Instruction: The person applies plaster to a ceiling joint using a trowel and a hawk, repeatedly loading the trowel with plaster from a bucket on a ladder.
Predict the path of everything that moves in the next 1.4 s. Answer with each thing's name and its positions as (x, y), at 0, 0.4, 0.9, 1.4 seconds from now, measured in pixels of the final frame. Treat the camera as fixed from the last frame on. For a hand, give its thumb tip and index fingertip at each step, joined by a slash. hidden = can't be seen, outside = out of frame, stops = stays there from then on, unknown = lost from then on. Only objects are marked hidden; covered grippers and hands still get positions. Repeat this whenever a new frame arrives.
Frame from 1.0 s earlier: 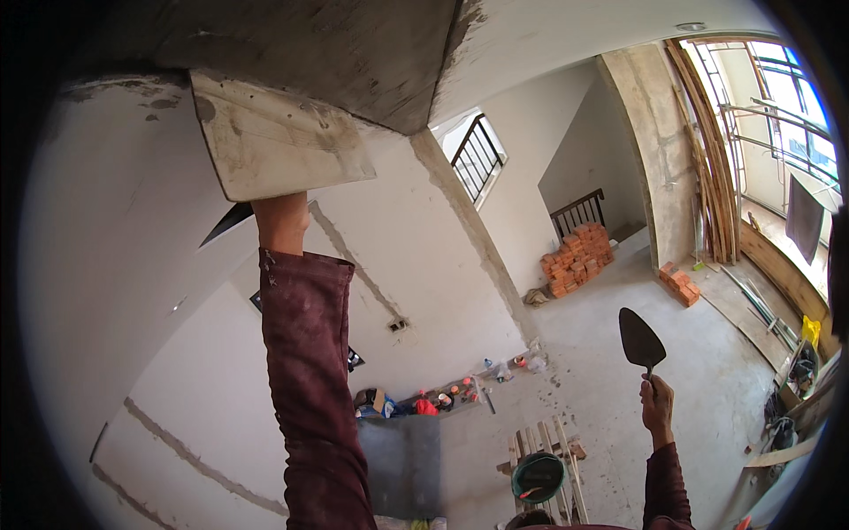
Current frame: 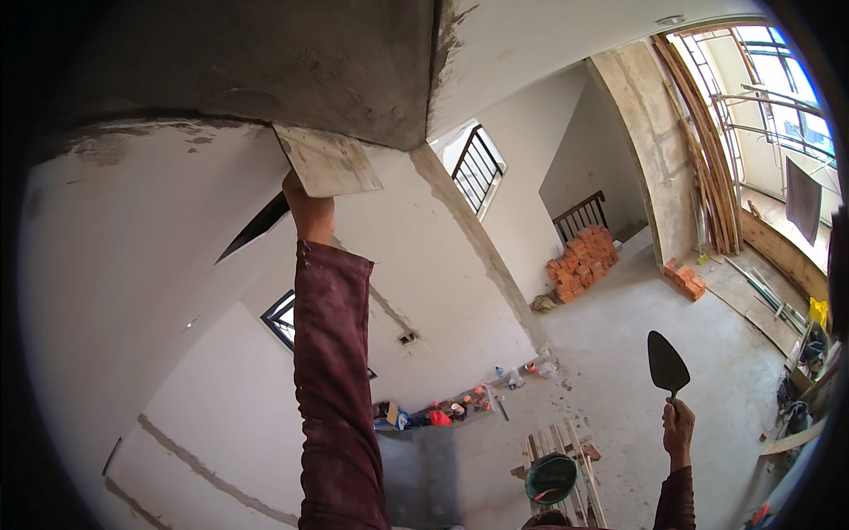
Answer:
rectangular plastering hawk: (328, 162) (334, 162) (360, 161) (427, 349)
pointed metal trowel: (669, 371) (678, 380) (676, 412) (598, 409)
left hand: (321, 162)/(322, 159) (333, 159)/(332, 152) (351, 168)/(357, 163) (430, 348)/(433, 334)
right hand: (669, 405)/(667, 403) (678, 416)/(677, 415) (675, 446)/(674, 446) (613, 449)/(618, 437)

